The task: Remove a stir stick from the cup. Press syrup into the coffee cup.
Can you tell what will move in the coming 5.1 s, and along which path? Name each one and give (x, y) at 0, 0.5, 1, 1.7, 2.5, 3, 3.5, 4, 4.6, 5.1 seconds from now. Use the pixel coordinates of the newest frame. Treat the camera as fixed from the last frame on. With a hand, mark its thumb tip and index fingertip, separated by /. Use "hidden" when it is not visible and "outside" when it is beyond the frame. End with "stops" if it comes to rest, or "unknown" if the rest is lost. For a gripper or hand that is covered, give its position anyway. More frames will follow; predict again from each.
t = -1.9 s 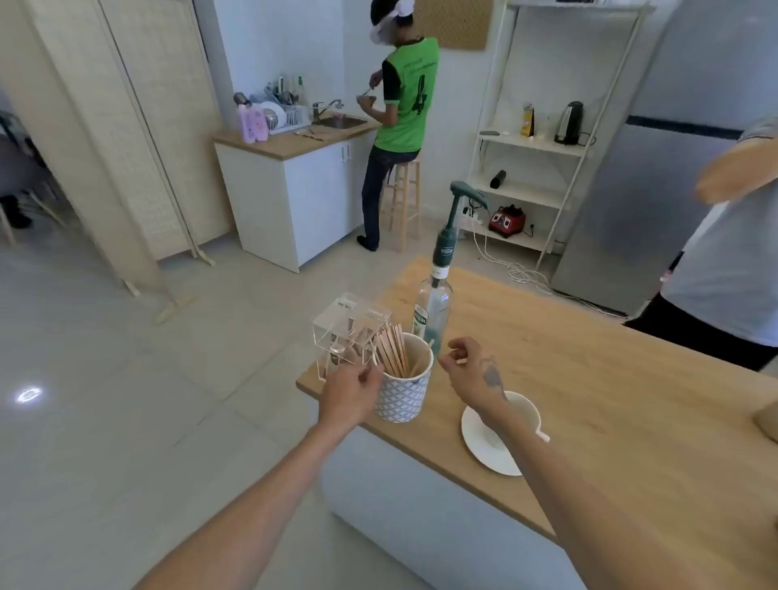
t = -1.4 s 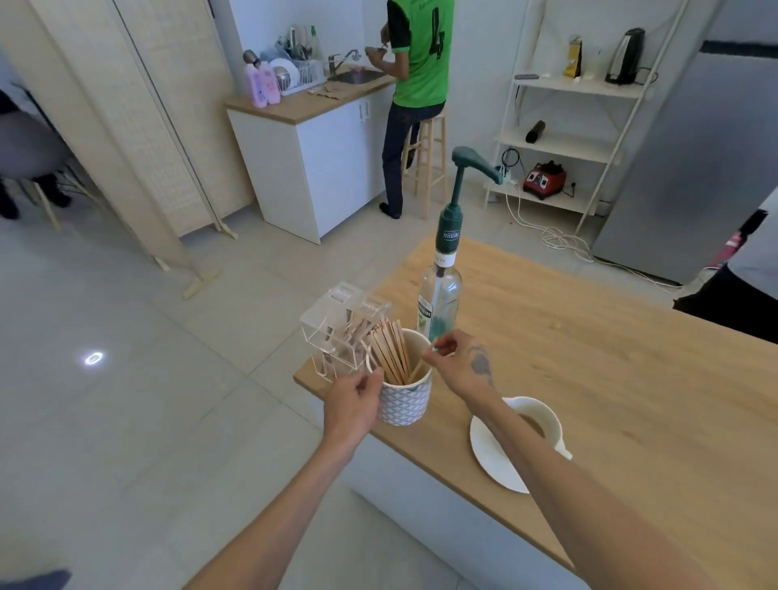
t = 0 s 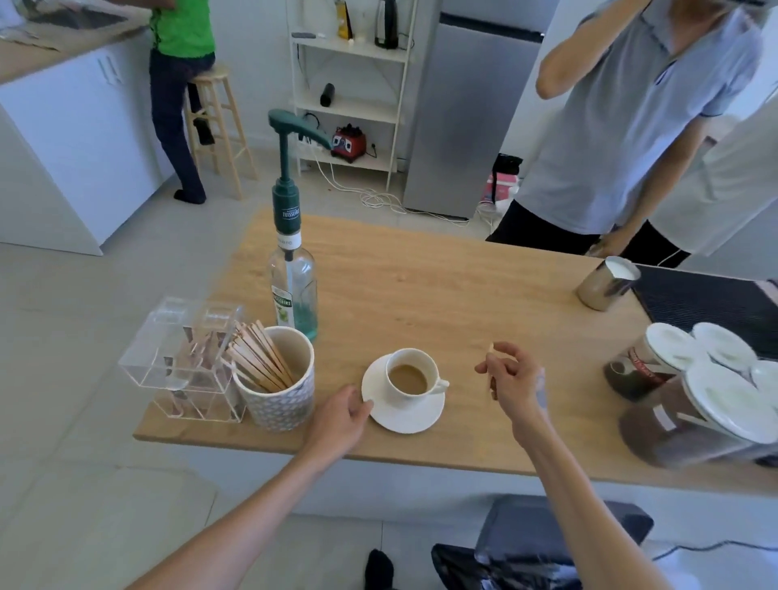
wooden stir stick: (491, 353) (487, 359) (464, 345) (450, 348) stops
white coffee cup: (411, 377) (411, 377) (411, 377) (411, 377) (408, 373) (399, 335) (364, 244) (343, 189) (348, 171) (348, 172)
green syrup pump head: (293, 124) (293, 124) (293, 124) (293, 124) (293, 124) (293, 124) (293, 124) (295, 124) (310, 140) (313, 147)
left hand: (371, 395)/(358, 386) (387, 402)/(372, 366) (387, 405)/(364, 368) (386, 404)/(363, 368) (417, 408)/(393, 352) (411, 367)/(389, 314) (365, 280)/(346, 225) (281, 74)/(274, 88) (315, 103)/(307, 132) (317, 111)/(309, 141)
right hand: (492, 353)/(494, 345) (459, 365)/(463, 354) (428, 367)/(428, 351) (432, 359)/(432, 351) (436, 376)/(431, 385) (429, 339)/(428, 357) (401, 240)/(402, 271) (383, 181)/(387, 216) (388, 167)/(393, 202) (388, 166)/(392, 203)

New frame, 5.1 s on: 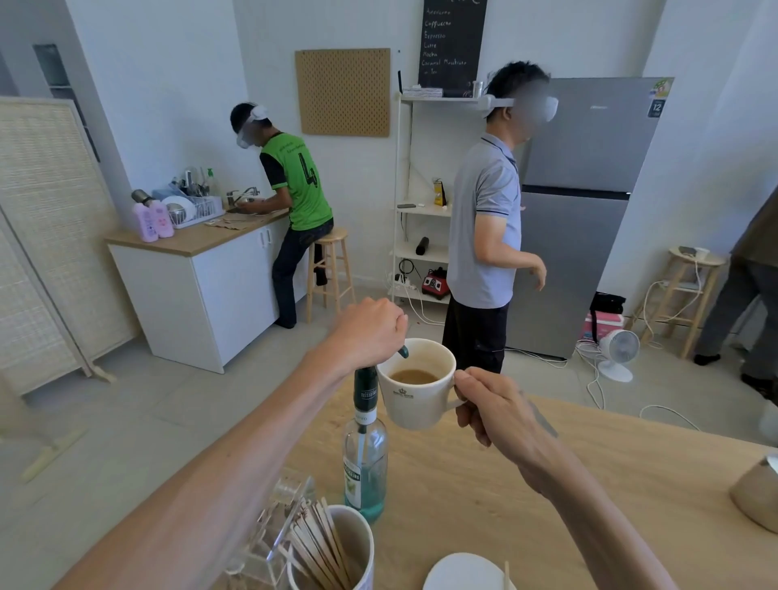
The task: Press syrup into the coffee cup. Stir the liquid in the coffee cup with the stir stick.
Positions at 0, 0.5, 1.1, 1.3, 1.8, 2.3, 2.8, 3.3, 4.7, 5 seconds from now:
wooden stir stick: (507, 575) (507, 575) (507, 575) (507, 575) (507, 575) (507, 575) (507, 575) (507, 575) outside outside
white coffee cup: (416, 382) (413, 392) (420, 413) (436, 440) (474, 532) (478, 588) outside outside outside outside
green syrup pump head: (391, 341) (390, 347) (378, 328) stops
left hand: (398, 309)/(388, 338) (394, 318)/(383, 345) (383, 287)/(376, 280) (360, 369)/(379, 375) (427, 499)/(460, 524) (446, 561)/(474, 573) (462, 586)/(476, 579) outside/(454, 567) outside outside/(462, 562)
right hand: (457, 368)/(460, 408) (454, 380)/(453, 417) (467, 406)/(463, 442) (482, 442)/(478, 478) (519, 545)/(516, 577) outside outside outside (598, 538)/(605, 557) outside

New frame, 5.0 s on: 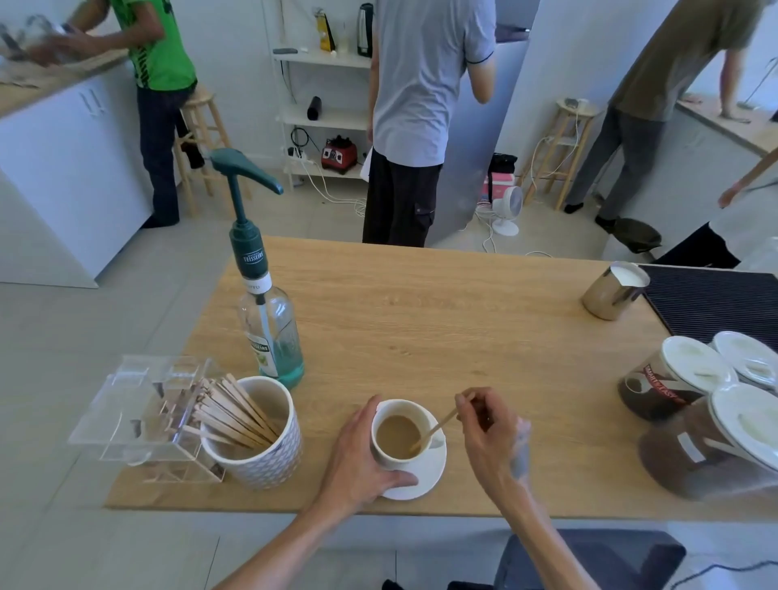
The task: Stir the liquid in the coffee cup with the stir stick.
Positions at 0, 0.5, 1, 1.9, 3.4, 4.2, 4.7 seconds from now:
wooden stir stick: (442, 422) (431, 421) (425, 427) (440, 437) (439, 432) (424, 429) (435, 439)
left hand: (421, 481)/(381, 395) (422, 471)/(394, 402) stops
right hand: (459, 400)/(461, 404) (444, 414)/(443, 416) (437, 424)/(434, 426) (460, 427)/(456, 430) (460, 415)/(455, 420) (441, 429)/(438, 426) (458, 424)/(454, 427)

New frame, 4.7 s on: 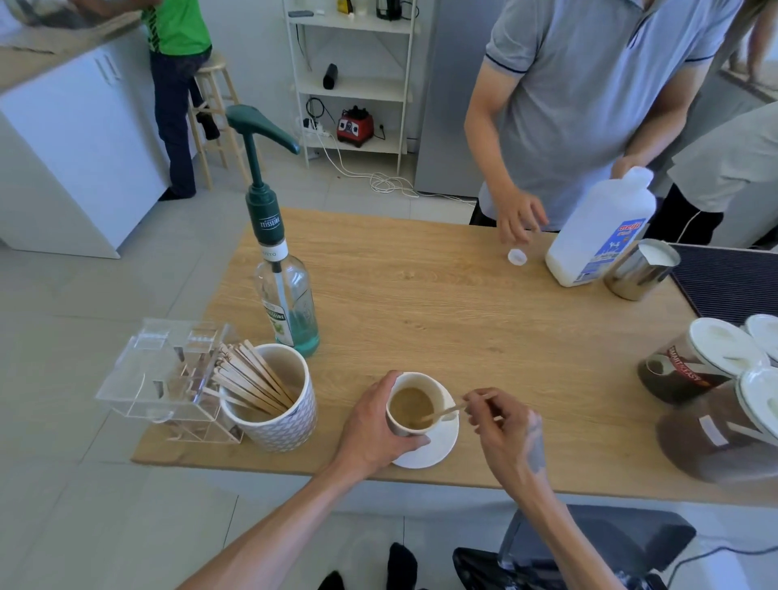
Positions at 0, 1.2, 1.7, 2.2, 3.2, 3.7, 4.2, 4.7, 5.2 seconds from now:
wooden stir stick: (450, 410) (435, 408) (456, 408) (449, 392) (446, 394) (452, 410) (445, 394) (456, 407) (466, 405)
right hand: (472, 398)/(468, 400) (451, 405)/(446, 404) (477, 394)/(470, 401) (467, 387)/(461, 387) (466, 392)/(461, 391) (475, 396)/(466, 400) (465, 393)/(459, 391) (478, 392)/(471, 398) (497, 396)/(486, 398)

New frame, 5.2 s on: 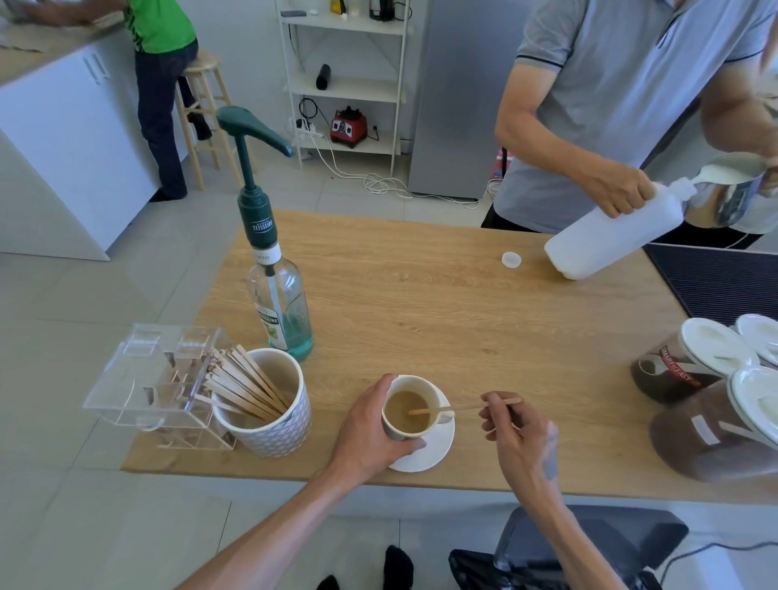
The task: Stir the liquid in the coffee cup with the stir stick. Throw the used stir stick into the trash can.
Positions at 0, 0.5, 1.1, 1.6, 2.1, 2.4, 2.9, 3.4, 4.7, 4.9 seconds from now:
wooden stir stick: (462, 408) (495, 388) (495, 407) (473, 413) (498, 420) (600, 442) outside outside hidden hidden
left hand: (428, 444)/(397, 379) (425, 441)/(396, 376) (428, 444)/(399, 379) (430, 445)/(402, 381) (428, 446)/(387, 372) (451, 419)/(416, 363) (570, 507)/(568, 484) (561, 524)/(560, 476) (397, 379)/(389, 361) (368, 392)/(359, 380)
right hand: (493, 399)/(482, 401) (531, 378)/(518, 384) (530, 389)/(522, 407) (515, 408)/(502, 410) (532, 425)/(537, 428) (662, 466)/(661, 470) outside outside (491, 437)/(488, 428) (472, 433)/(471, 419)

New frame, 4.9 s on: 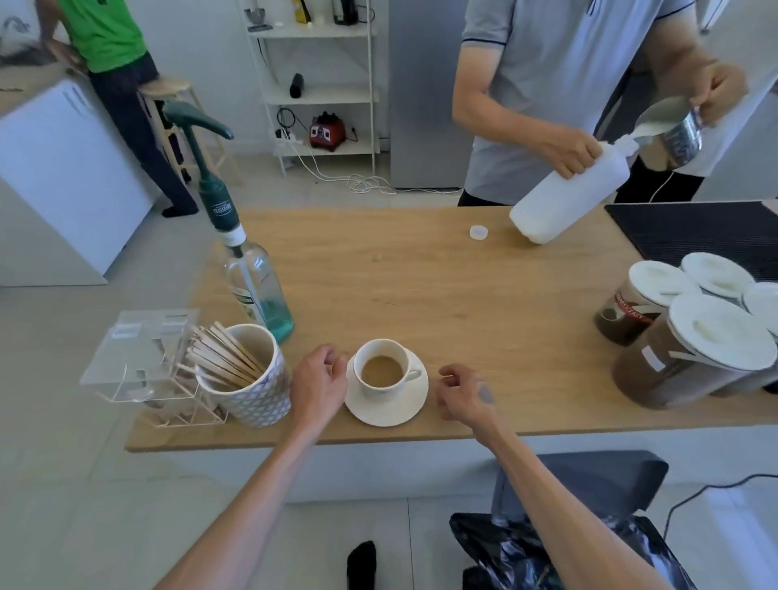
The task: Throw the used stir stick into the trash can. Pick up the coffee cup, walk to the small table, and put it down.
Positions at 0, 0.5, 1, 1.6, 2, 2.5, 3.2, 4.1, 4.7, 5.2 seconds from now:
white coffee cup: (382, 369) (383, 369) (385, 367) (419, 375) (525, 430) outside hidden hidden hidden hidden
white saucer: (387, 393) (383, 392) (384, 390) (415, 400) (511, 455) outside hidden hidden hidden hidden
left hand: (341, 356)/(334, 348) (348, 386)/(350, 373) (344, 388)/(353, 367) (372, 392)/(389, 368) (470, 430)/(495, 403) outside unknown
right hand: (440, 384)/(441, 373) (421, 391)/(422, 380) (421, 392)/(422, 378) (445, 410)/(461, 388) (544, 487)/(567, 456) outside unknown

